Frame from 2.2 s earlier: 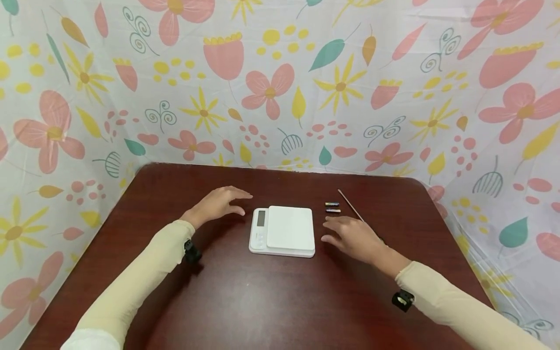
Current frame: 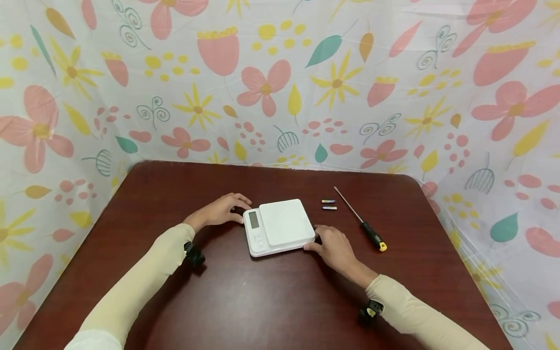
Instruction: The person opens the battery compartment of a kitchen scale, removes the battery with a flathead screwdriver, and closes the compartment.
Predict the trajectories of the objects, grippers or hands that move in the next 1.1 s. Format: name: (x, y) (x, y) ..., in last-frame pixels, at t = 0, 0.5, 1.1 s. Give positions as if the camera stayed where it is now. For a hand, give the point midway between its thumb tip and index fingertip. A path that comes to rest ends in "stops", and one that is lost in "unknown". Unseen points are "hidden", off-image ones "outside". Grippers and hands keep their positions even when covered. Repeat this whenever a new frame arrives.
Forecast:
left hand: (258, 217) (256, 224) (262, 238)
right hand: (317, 245) (317, 222) (312, 204)

